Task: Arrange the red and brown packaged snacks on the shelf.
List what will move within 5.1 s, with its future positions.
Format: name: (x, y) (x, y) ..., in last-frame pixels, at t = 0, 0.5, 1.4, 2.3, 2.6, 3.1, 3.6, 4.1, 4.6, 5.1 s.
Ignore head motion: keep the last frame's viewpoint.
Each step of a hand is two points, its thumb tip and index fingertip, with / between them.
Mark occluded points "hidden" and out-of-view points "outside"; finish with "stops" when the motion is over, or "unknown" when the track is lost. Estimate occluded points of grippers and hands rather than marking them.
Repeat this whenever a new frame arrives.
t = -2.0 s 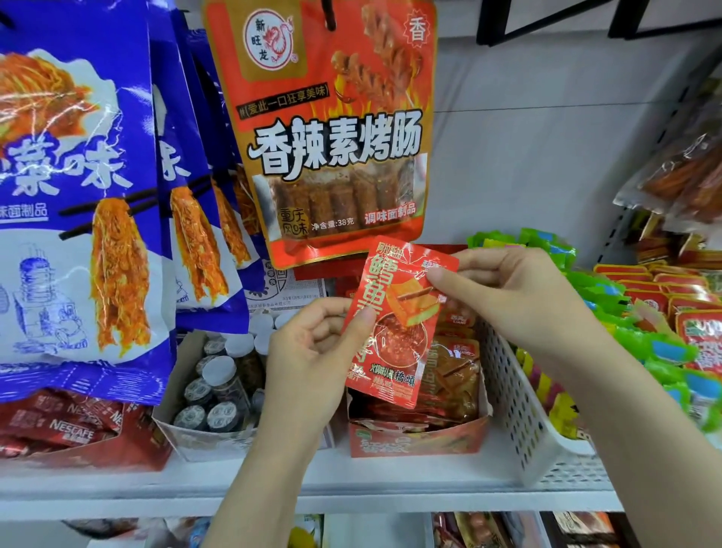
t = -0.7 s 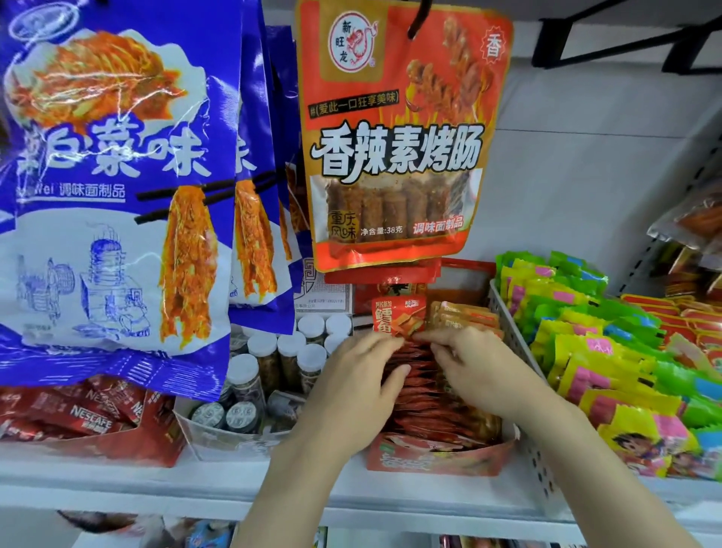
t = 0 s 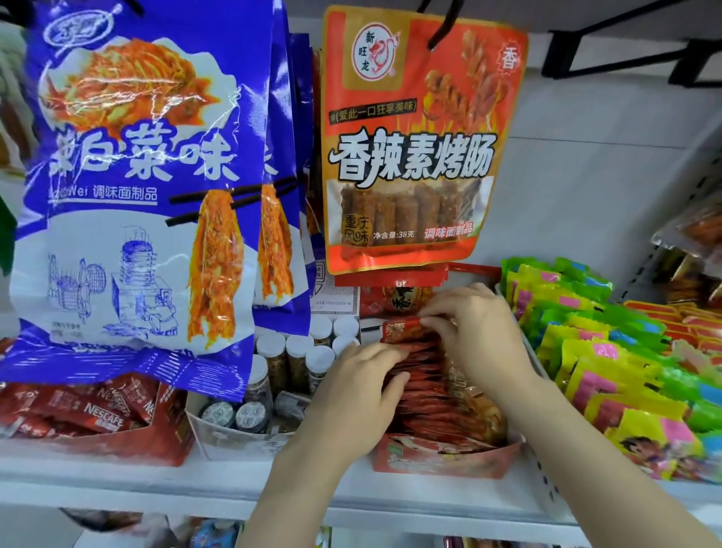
red fish tofu snack packet: (406, 332) (488, 314) (492, 348) (469, 341) (483, 327) (481, 326) (499, 294) (426, 331) (409, 348) hidden
stack of red snack packets: (425, 398) (521, 439) (521, 439) (521, 439) (521, 439) (521, 439) (521, 439) (464, 392) (436, 400) (422, 386)
left hand: (407, 364)/(412, 340) (418, 357)/(403, 337) (435, 313)/(491, 342) (445, 345)/(442, 333) (416, 303)/(477, 326) (433, 336)/(433, 330) (394, 327)/(379, 307) (457, 388)/(421, 342) (439, 404)/(433, 361) (438, 411)/(465, 393)
right hand: (423, 316)/(419, 313) (499, 264)/(506, 269) (504, 286)/(483, 293) (490, 298)/(478, 300) (514, 285)/(483, 281) (541, 259)/(491, 292) (518, 283)/(526, 278) (448, 314)/(439, 311) (427, 310)/(419, 299) (432, 301)/(416, 296)

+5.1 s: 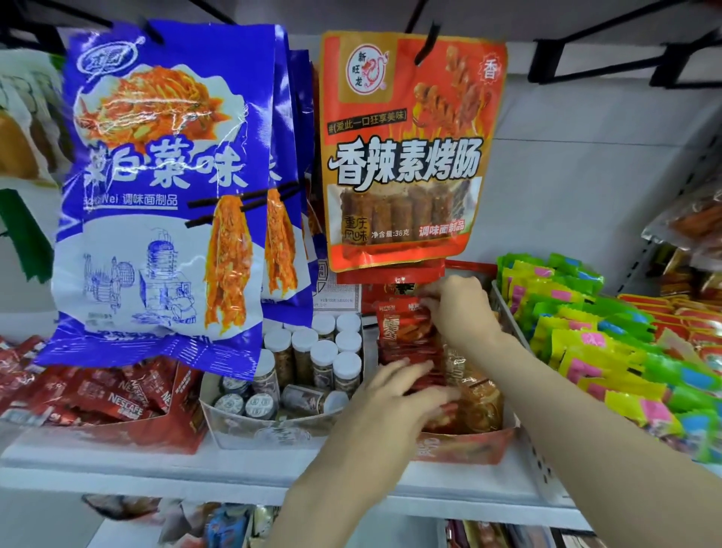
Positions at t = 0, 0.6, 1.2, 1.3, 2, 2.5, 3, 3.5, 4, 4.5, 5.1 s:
stack of red snack packets: (415, 371) (431, 376) (438, 369) (437, 367) (445, 390) (433, 382) stops
brown fish tofu snack packet: (476, 393) (476, 393) (476, 393) (476, 393) (476, 393) (464, 389) (499, 332) (485, 366) (495, 364) (470, 357) (463, 344)
left hand: (434, 398)/(461, 381) (423, 366)/(402, 311) (433, 375)/(419, 309) (431, 378)/(419, 308) (408, 378)/(430, 325) (404, 392)/(426, 353) (449, 372)/(430, 331) (462, 401)/(477, 398) (437, 350)/(499, 376) (443, 377)/(433, 376) (432, 335)/(479, 366)
right hand: (430, 297)/(415, 292) (430, 374)/(436, 347) (434, 366)/(431, 332) (436, 361)/(439, 325) (475, 366)/(460, 321) (481, 372)/(467, 354) (506, 290)/(510, 279) (504, 296)/(502, 303) (520, 296)/(495, 293) (533, 272)/(475, 289) (503, 296)/(471, 287)

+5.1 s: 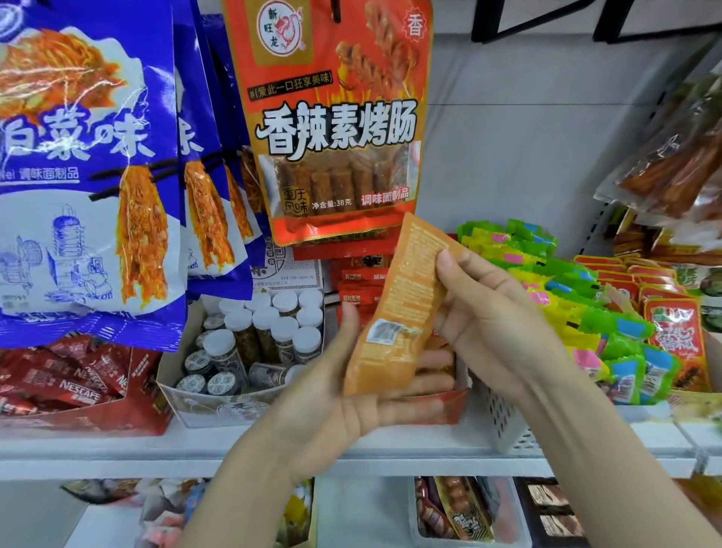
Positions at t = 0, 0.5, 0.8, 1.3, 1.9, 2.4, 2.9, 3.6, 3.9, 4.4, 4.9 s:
brown fish tofu snack packet: (402, 307) (413, 313) (441, 305) (428, 329) (424, 357) (409, 375) (427, 377) (425, 388) (448, 384) stops
brown fish tofu snack packet: (431, 375) (431, 375) (431, 375) (431, 375) (431, 375) (431, 375) (429, 339) (426, 313) (443, 271) (443, 304) (435, 312)
left hand: (372, 301)/(424, 330) (386, 334)/(383, 329) (359, 334)/(377, 320) (375, 362)/(381, 329) (383, 363)/(389, 331) (399, 358)/(406, 352) (401, 383)/(404, 384) (365, 387)/(412, 378) (383, 323)/(381, 299) (405, 335)/(417, 332) (425, 331)/(430, 314)
right hand: (437, 258)/(411, 253) (441, 271)/(432, 271) (461, 278)/(453, 273) (439, 304)/(430, 295) (443, 342)/(436, 332) (416, 351)/(413, 365) (449, 324)/(443, 310) (453, 286)/(445, 278) (470, 224)/(479, 221) (460, 247)/(471, 247) (462, 247)/(453, 240)

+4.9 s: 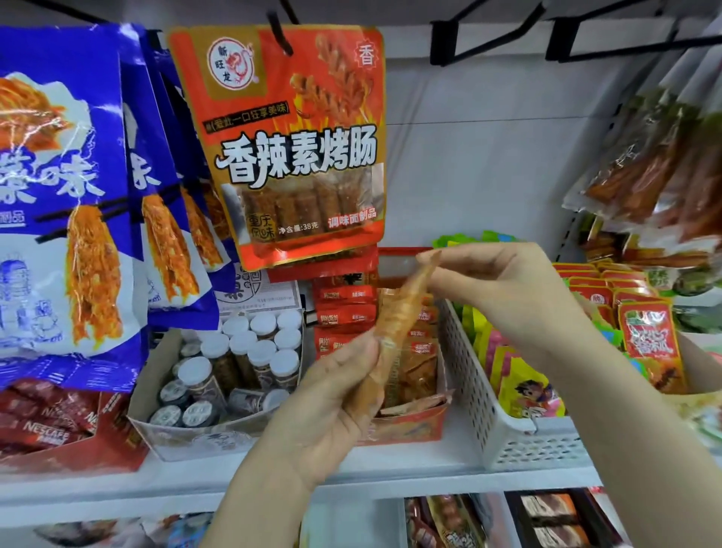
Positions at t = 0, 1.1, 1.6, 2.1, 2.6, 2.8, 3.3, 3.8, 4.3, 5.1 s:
brown fish tofu snack packet: (417, 404) (417, 404) (415, 405) (406, 407) (410, 408) (410, 407) (396, 428) (396, 430) (402, 433) (424, 415)
brown fish tofu snack packet: (394, 337) (408, 347) (415, 307) (396, 391) (411, 398) (414, 398) (397, 411) (397, 417) (397, 417) (414, 400)
brown fish tofu snack packet: (415, 371) (415, 371) (415, 371) (415, 371) (415, 371) (415, 371) (397, 366) (404, 365) (405, 368) (414, 295)
left hand: (390, 353)/(401, 333) (392, 356)/(384, 343) (409, 412)/(403, 380) (398, 414)/(395, 381) (394, 416)/(400, 405) (403, 421)/(406, 396) (403, 434)/(403, 388) (400, 442)/(401, 413) (397, 436)/(401, 417) (396, 421)/(397, 407)
right hand: (426, 266)/(418, 259) (433, 275)/(416, 273) (430, 279)/(429, 266) (403, 370)/(427, 398) (415, 343)/(409, 333) (413, 341)/(414, 333) (407, 372)/(403, 341) (393, 367)/(414, 331) (397, 371)/(415, 337) (461, 249)/(464, 249)

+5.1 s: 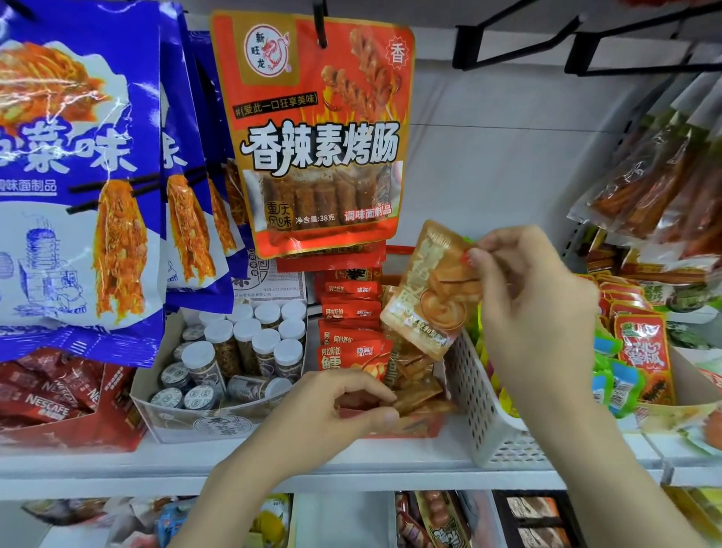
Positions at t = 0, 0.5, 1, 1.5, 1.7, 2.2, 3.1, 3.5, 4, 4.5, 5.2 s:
brown fish tofu snack packet: (429, 409) (423, 412) hidden hidden hidden hidden (424, 410) (415, 406) (406, 405) stops
brown fish tofu snack packet: (435, 289) (419, 319) (406, 321) (398, 337) (402, 333) (396, 317) (437, 302) (412, 340) (418, 356) (396, 374) (402, 395)
left hand: (399, 414)/(400, 400) (382, 346)/(388, 343) (329, 303)/(399, 320) (370, 347)/(373, 344) (370, 345)/(375, 338) (412, 362)/(430, 370) (431, 426)/(420, 379) (387, 409)/(416, 399) (388, 409)/(400, 393) (377, 398)/(389, 390) (382, 413)/(371, 375)
right hand: (477, 249)/(479, 250) (454, 258)/(452, 257) (452, 259)/(447, 260) (436, 271)/(412, 280) (437, 281)/(422, 280) (430, 273)/(404, 270) (462, 272)/(456, 266) (432, 327)/(421, 320) (448, 334)/(431, 330) (406, 349)/(391, 346) (419, 374)/(402, 374)

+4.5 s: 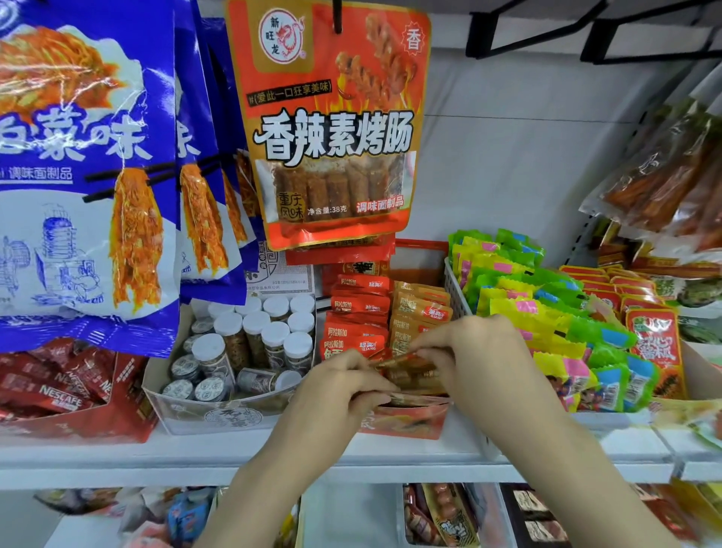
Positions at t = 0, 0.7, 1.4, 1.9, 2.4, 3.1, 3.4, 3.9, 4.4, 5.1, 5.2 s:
brown fish tofu snack packet: (415, 400) (413, 401) (400, 403) (400, 410) (400, 410) hidden hidden hidden hidden hidden hidden
brown fish tofu snack packet: (408, 367) (413, 389) (407, 392) (408, 393) (408, 393) (408, 393) (408, 393) (408, 393) (408, 393) hidden hidden
brown fish tofu snack packet: hidden (411, 358) (411, 358) (411, 358) (411, 358) (425, 335) (403, 342) (404, 336) (398, 314) (406, 341) (409, 333)
left hand: (389, 391)/(401, 383) (394, 406)/(382, 368) (398, 403)/(413, 387) (390, 343)/(400, 343) (411, 340)/(394, 319) (397, 303)/(396, 308) (382, 312)/(382, 301) (366, 291)/(387, 298) (379, 308)/(381, 294) (402, 318)/(426, 310) (404, 309)/(410, 302)
right hand: (418, 343)/(403, 340) (430, 367)/(413, 368) (413, 362)/(423, 335) (411, 363)/(423, 336) (422, 368)/(436, 333) (426, 348)/(441, 314) (415, 348)/(408, 359) (420, 348)/(399, 342) (476, 310)/(416, 327) (411, 359)/(388, 365) (412, 355)/(383, 369)

